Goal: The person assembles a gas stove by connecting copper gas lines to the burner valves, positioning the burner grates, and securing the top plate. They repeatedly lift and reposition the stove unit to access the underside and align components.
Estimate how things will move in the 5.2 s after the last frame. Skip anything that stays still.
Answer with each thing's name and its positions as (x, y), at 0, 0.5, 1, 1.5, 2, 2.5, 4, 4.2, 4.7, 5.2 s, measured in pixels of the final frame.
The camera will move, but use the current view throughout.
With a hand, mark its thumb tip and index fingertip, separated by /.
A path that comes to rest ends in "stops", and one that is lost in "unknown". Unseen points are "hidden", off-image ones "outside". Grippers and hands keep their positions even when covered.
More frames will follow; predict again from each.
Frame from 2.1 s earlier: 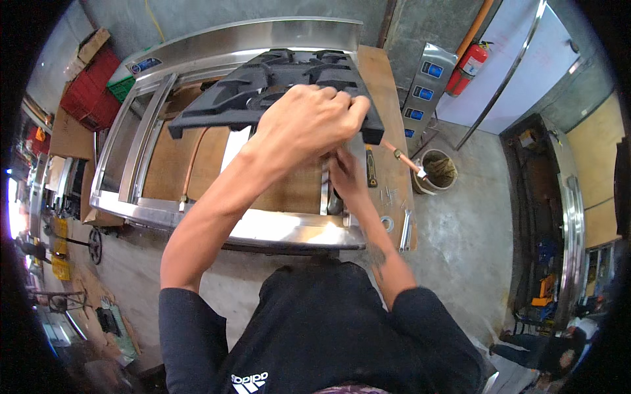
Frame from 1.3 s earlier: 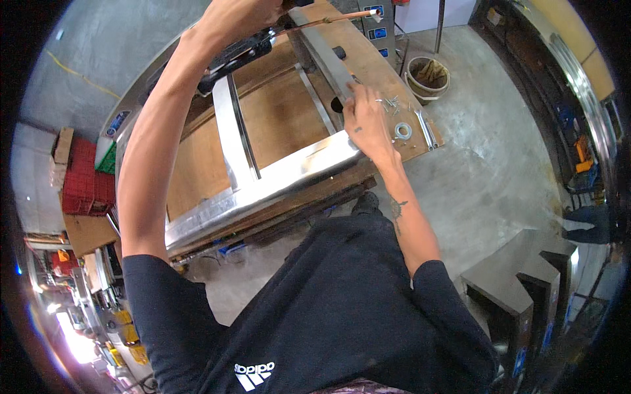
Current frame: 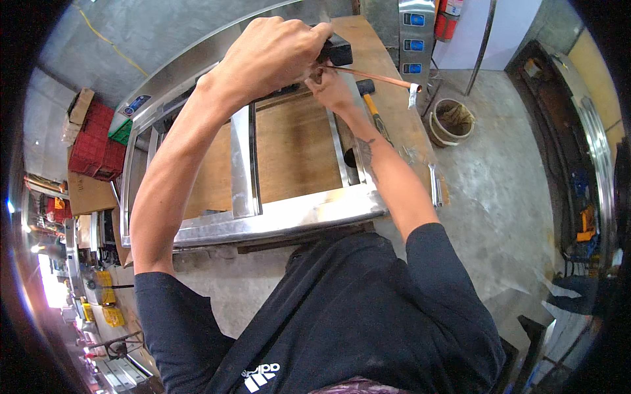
black two-burner stove plate: (281, 89) (270, 66) (277, 57) (280, 54) (279, 50) (275, 50) (159, 80) (153, 98) (189, 144) (212, 161)
long copper gas tube: (369, 76) (359, 82) (366, 88) (361, 86) (363, 83) (357, 82) (167, 2) (129, 35) (129, 153) (165, 196)
left hand: (308, 50)/(311, 37) (302, 59)/(297, 44) (304, 66)/(310, 48) (307, 62)/(313, 47) (308, 59)/(315, 42) (299, 53)/(309, 35) (100, 47)/(106, 69) (88, 88)/(102, 107) (127, 197)/(138, 192) (172, 229)/(180, 221)
right hand: (305, 75)/(316, 64) (312, 65)/(305, 65) (307, 84)/(308, 72) (314, 81)/(312, 60) (303, 79)/(302, 66) (301, 73)/(299, 60) (220, 23)/(223, 17) (200, 32)/(201, 28) (174, 90)/(170, 92) (181, 133)/(181, 129)

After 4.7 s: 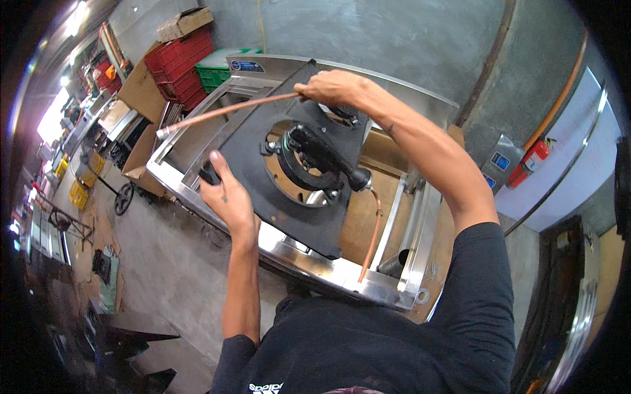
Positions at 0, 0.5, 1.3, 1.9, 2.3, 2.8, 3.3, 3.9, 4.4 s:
black two-burner stove plate: (301, 158) (300, 181) (306, 187) (307, 191) (311, 189) stops
long copper gas tube: (229, 109) (228, 169) (238, 184) (251, 188) (247, 189) (237, 191) stops
left hand: (213, 153)/(222, 155) (222, 206)/(230, 204) (235, 220)/(249, 231) (239, 237)/(251, 258) (205, 237)/(191, 223) (197, 221)/(201, 224) (198, 240)/(196, 222) (207, 231)/(201, 226) (199, 223)/(198, 224)
right hand: (309, 96)/(303, 93) (284, 133)/(284, 129) (282, 144)/(287, 139) stops

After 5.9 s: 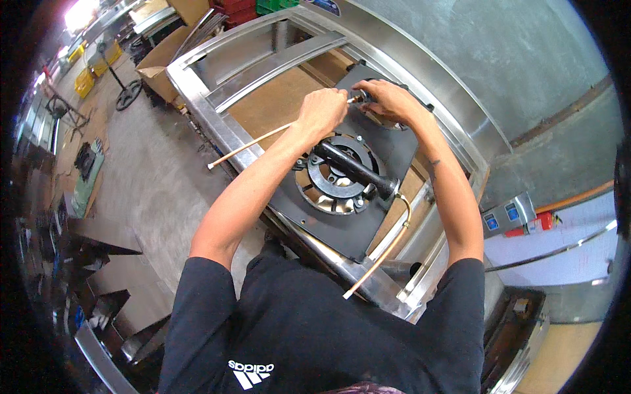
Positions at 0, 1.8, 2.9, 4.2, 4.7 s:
long copper gas tube: (279, 130) (276, 135) (279, 132) (282, 131) (291, 134)
left hand: (344, 107)/(337, 101) (342, 111)/(330, 113) (345, 108)/(332, 110) (344, 109)/(331, 112) (336, 90)/(321, 91)
right hand: (365, 108)/(358, 88) (349, 111)/(346, 101) (351, 107)/(349, 99) (348, 108)/(349, 100) (371, 106)/(369, 88)

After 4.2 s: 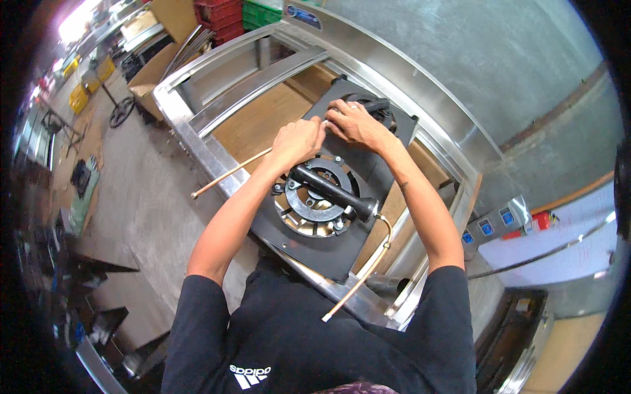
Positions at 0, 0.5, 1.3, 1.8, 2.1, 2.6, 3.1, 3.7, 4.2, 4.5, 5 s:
long copper gas tube: (261, 155) (271, 157) (271, 157) (271, 157) (271, 157) (271, 157) (271, 157) (271, 157) (320, 125) (242, 166) (249, 161)
left hand: (324, 127)/(312, 131) (314, 109)/(302, 110) (284, 138)/(285, 149) (281, 144)/(277, 153) (281, 145)/(278, 153) (280, 144)/(276, 153) (279, 144)/(275, 152) (287, 116)/(292, 122) (326, 128)/(317, 128) (323, 127)/(309, 129) (320, 128)/(307, 129)
right hand: (328, 126)/(329, 118) (349, 124)/(347, 105) (390, 260)/(398, 259) (387, 262)/(393, 264) (387, 262)/(392, 265) (386, 262)/(390, 265) (386, 262)/(391, 265) (451, 250)/(453, 244) (337, 125)/(336, 111) (331, 125)/(330, 116) (324, 127)/(329, 119)

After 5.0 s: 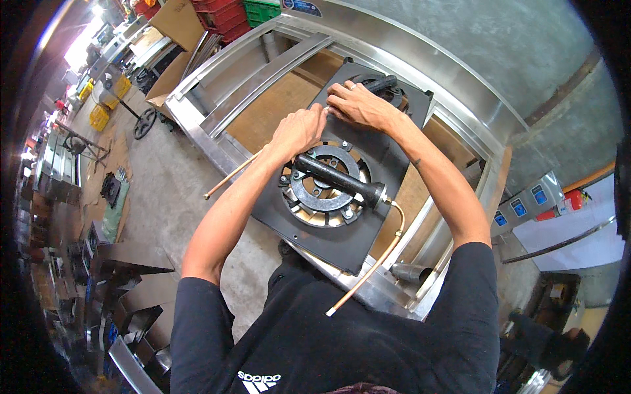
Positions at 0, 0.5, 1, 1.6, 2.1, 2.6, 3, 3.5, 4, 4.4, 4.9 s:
long copper gas tube: (256, 156) (249, 164) (322, 114) (324, 109) (326, 109) (325, 111) (272, 159) (327, 111) (326, 111) (276, 165) (273, 173)
left hand: (326, 114)/(314, 117) (325, 113)/(313, 117) (326, 113)/(312, 119) (324, 112)/(316, 115) (323, 111)/(317, 115) (324, 110)/(320, 116) (321, 107)/(324, 116) (326, 110)/(321, 118) (327, 110)/(324, 116) (300, 95)/(308, 103) (323, 116)/(329, 111)
right hand: (330, 113)/(335, 104) (330, 112)/(334, 104) (331, 112)/(333, 102) (334, 110)/(325, 101) (335, 109)/(327, 102) (336, 109)/(329, 102) (331, 111)/(322, 100) (336, 109)/(326, 102) (338, 108)/(330, 101) stops

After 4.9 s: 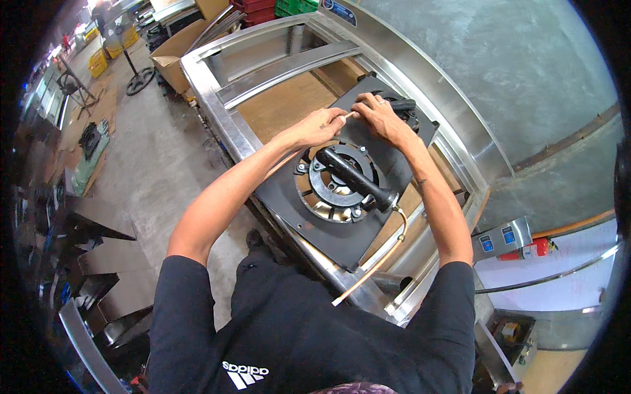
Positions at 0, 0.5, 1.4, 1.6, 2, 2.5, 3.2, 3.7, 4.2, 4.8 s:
black two-burner stove plate: (352, 169) (352, 169) (352, 169) (352, 169) (352, 169) (352, 169) (362, 166) stops
long copper gas tube: (288, 159) (294, 157) (300, 154) (300, 154) (300, 154) (300, 154) (308, 163) (309, 163) (309, 167) (313, 173)
left hand: (346, 119)/(349, 116) (347, 117)/(354, 115) (321, 92)/(325, 98) (288, 98)/(294, 103) (263, 137)/(268, 137) (305, 128)/(308, 129) (339, 114)/(346, 130) (338, 114)/(345, 130) (339, 115)/(347, 129) (340, 113)/(352, 125)
right hand: (358, 117)/(354, 107) (362, 117)/(358, 108) (390, 100)/(391, 84) (430, 105)/(430, 94) (426, 125)/(427, 113) (398, 119)/(404, 127) (417, 145)/(421, 158) (389, 124)/(396, 134) (381, 120)/(382, 134) (330, 118)/(344, 122)

